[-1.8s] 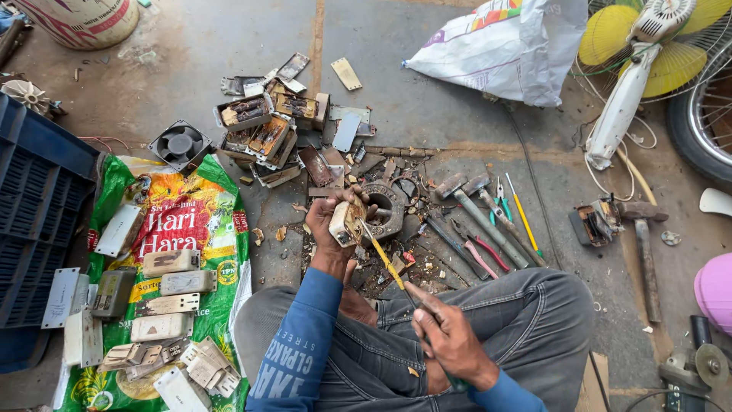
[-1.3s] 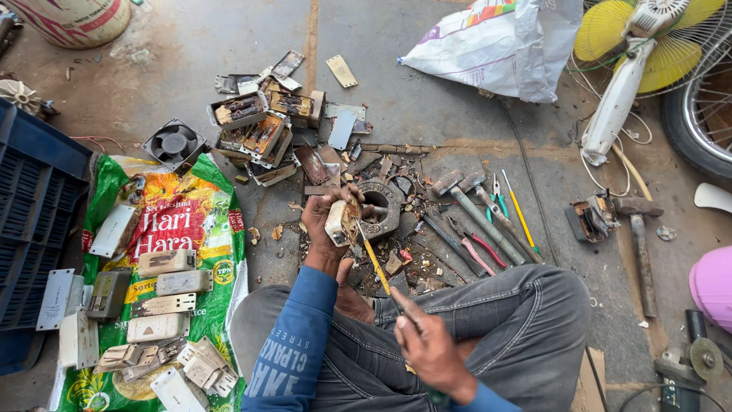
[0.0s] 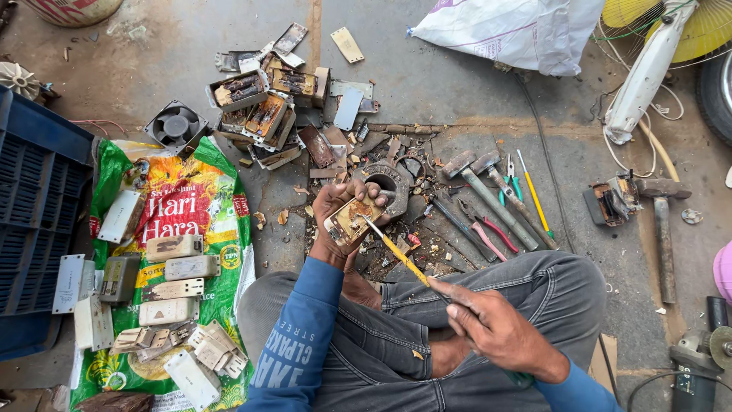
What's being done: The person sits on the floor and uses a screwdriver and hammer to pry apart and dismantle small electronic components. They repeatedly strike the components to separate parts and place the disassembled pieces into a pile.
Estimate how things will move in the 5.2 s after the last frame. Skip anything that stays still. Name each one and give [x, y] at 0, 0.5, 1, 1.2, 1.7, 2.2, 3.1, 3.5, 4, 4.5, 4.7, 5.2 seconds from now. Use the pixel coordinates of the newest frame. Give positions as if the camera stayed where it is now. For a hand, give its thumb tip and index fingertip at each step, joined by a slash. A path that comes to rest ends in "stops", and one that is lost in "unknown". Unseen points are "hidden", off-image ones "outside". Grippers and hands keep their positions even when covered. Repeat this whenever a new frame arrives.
beige rectangular electronic component: [352, 220] [348, 214] [378, 233] [351, 228] [357, 232] [359, 231] [387, 246] [372, 218] [382, 207] [356, 210] [356, 208] [347, 210]
long screwdriver with green handle and yellow shaft: [444, 298] [416, 302] [465, 210] [436, 289] [456, 300] [452, 302] [440, 263] [452, 255] [446, 260] [431, 296] [431, 299] [424, 304]
left hand: [339, 184]/[356, 198] [334, 195]/[353, 192] [362, 210]/[375, 212] [330, 203]/[343, 205] [333, 200]/[354, 212] [335, 196]/[357, 210] [372, 217]/[384, 219] [353, 195]/[376, 196] [344, 187]/[397, 194] [316, 196]/[359, 190] [316, 197]/[353, 185] [306, 202]/[338, 187]
right hand: [451, 311]/[428, 277] [425, 318]/[412, 284] [465, 250]/[471, 208] [448, 313]/[428, 274] [471, 325]/[445, 284] [468, 328]/[442, 285] [452, 290]/[447, 257] [474, 273]/[452, 259] [476, 272]/[447, 264] [456, 349]/[444, 307] [453, 343]/[439, 299] [452, 354]/[436, 312]

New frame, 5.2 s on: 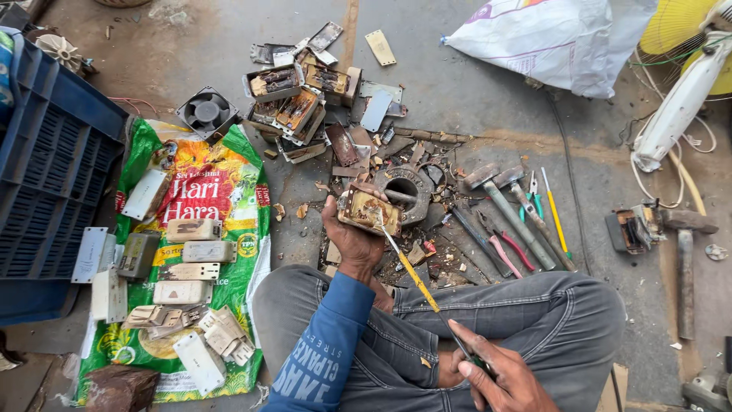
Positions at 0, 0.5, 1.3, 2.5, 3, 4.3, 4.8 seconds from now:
beige rectangular electronic component: [371, 212] [381, 218] [383, 219] [378, 222] [375, 222] [363, 216] [417, 243]
long screwdriver with green handle and yellow shaft: [439, 314] [440, 308] [426, 300] [431, 317] [432, 313] [430, 298] [440, 252]
left hand: [330, 199]/[363, 187] [337, 188]/[385, 193] [340, 195]/[378, 191] [338, 210]/[365, 197] [335, 210]/[369, 203] [316, 210]/[344, 198] [358, 213]/[413, 217]
right hand: [464, 368]/[450, 323] [461, 357]/[453, 315] [441, 352]/[434, 312] [454, 370]/[450, 333] [454, 368]/[448, 328] [440, 349]/[439, 312] [432, 274]/[435, 253]

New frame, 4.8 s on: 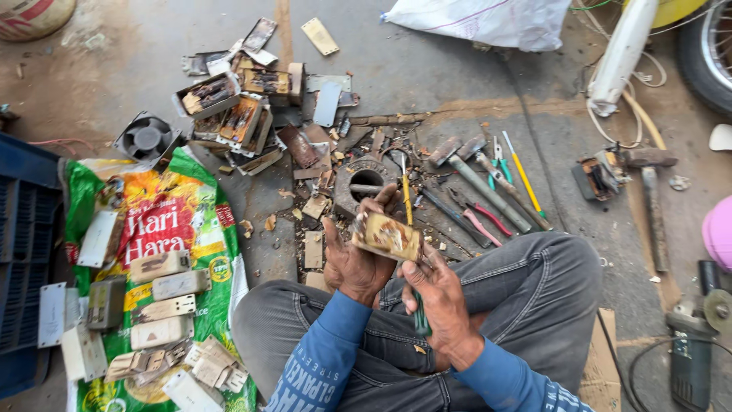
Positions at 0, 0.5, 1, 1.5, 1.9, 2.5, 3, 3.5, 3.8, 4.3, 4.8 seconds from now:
beige rectangular electronic component: [387, 236] [416, 229] [382, 220] [352, 212] [347, 218] [349, 220] [352, 218] [351, 217] [376, 231] [344, 219] [346, 218]
long screwdriver with green handle and yellow shaft: [412, 240] [437, 178] [451, 207] [422, 273] [423, 288] [434, 286] [434, 287] [430, 282] [492, 191] [419, 282] [421, 280]
left hand: [320, 218]/[377, 212] [389, 234]/[412, 191] [349, 195]/[389, 187] [313, 197]/[348, 182] [306, 198]/[342, 186] [302, 204]/[346, 190] [307, 202]/[353, 182] [307, 200]/[345, 185] [333, 207]/[369, 201] [302, 202]/[343, 193] [304, 199]/[345, 190]
right hand: [407, 264]/[408, 241] [434, 232]/[445, 185] [463, 249]/[456, 220] [452, 318]/[443, 282] [453, 333]/[443, 299] [464, 334]/[455, 299] [459, 335]/[451, 302] [460, 328]/[449, 297] [469, 248]/[483, 207] [449, 326]/[434, 289] [452, 325]/[437, 287]

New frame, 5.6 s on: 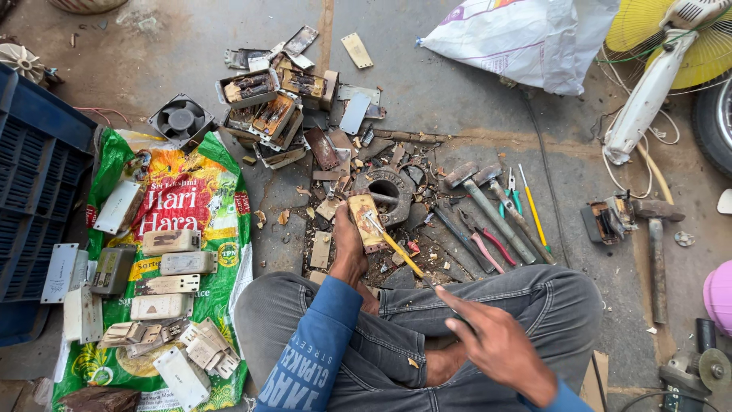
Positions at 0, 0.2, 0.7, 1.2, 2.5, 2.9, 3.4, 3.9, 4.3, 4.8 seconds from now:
beige rectangular electronic component: [367, 223] [374, 220] [378, 207] [380, 210] [381, 203] [382, 206] stops
long screwdriver with green handle and yellow shaft: [428, 282] [423, 273] [437, 271] [426, 259] [436, 197] [416, 163] [398, 154] [392, 147] [396, 145] [402, 147]
pliers with red and pink handles: [484, 239] [484, 239] [484, 239] [484, 239] [484, 239] [484, 239] [484, 239] [480, 239] [491, 211] [504, 188]
left hand: [344, 205]/[367, 202] [371, 206]/[378, 205] [383, 215]/[363, 205] [395, 235]/[367, 209] [378, 231]/[364, 195] [422, 186]/[412, 143] [405, 156]/[402, 136] [405, 147]/[400, 137] [408, 147]/[402, 127] [415, 153]/[410, 132]
right hand: [449, 324]/[437, 284] [448, 319]/[449, 284] [456, 314]/[455, 289] [444, 294]/[440, 271] [459, 198]/[473, 176] [423, 152]/[419, 117] [487, 220]/[486, 214] [477, 248]/[490, 235] [482, 224]/[490, 218] [507, 204]/[510, 162]

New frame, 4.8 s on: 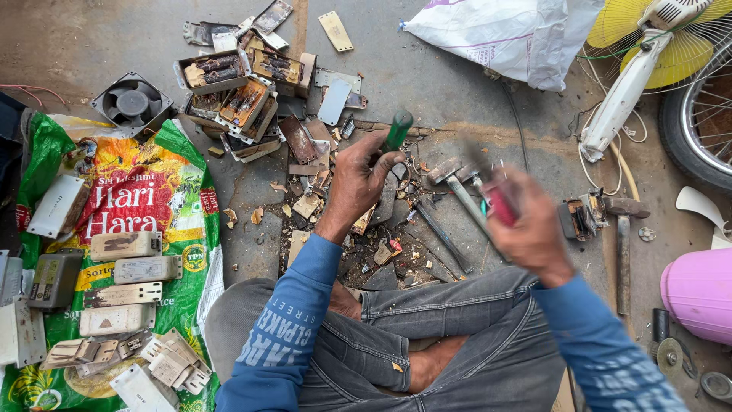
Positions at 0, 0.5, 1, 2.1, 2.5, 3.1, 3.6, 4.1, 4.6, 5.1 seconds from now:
long screwdriver with green handle and yellow shaft: [390, 149] [404, 159] [394, 148] [393, 143] [393, 137] [385, 140] [303, 143] [320, 141] [357, 148] [392, 158]
pliers with red and pink handles: [498, 197] [536, 121] [527, 91] [457, 120] [539, 58] [410, 221] [397, 230] [402, 234] [432, 246] [457, 239]
left hand: [404, 156]/[399, 133] [413, 166]/[409, 144] [408, 157]/[403, 132] [405, 141]/[400, 123] [401, 141]/[400, 121] [397, 140]/[391, 126] [275, 109]/[283, 114] [315, 118]/[313, 115] [366, 140]/[363, 131] [407, 163]/[404, 134]
right hand: [496, 209]/[501, 167] [516, 130]/[527, 101] [520, 141]/[541, 114] [492, 148]/[502, 123] [503, 88]/[516, 81] [418, 242]/[423, 227] [412, 256]/[420, 236] [409, 257]/[416, 249] [431, 274]/[442, 260] [450, 268]/[472, 233]

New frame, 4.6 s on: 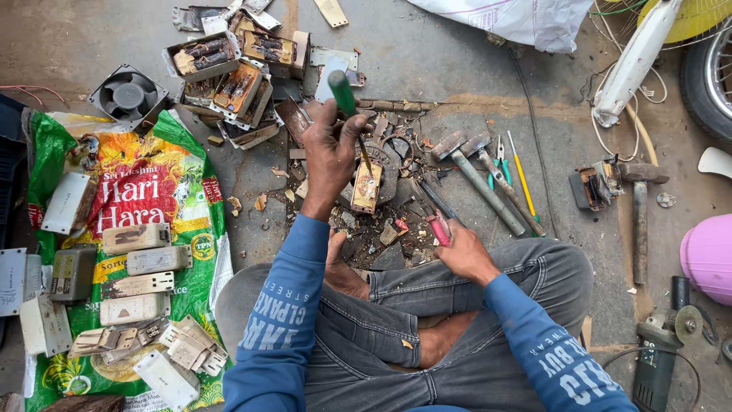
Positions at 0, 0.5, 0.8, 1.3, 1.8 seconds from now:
long screwdriver with green handle and yellow shaft: [353, 126] [389, 134] [391, 133] [392, 133] [409, 138]
pliers with red and pink handles: [437, 223] [461, 214] [463, 213] [464, 212] [565, 126]
left hand: [362, 116]/[358, 107] [405, 138]/[400, 108] [406, 137]/[402, 107] [408, 139]/[403, 111] [422, 149]/[420, 122]
right hand: [438, 251]/[449, 237] [457, 244]/[478, 208] [460, 244]/[482, 206] [462, 245]/[478, 211] [511, 129]/[517, 122]

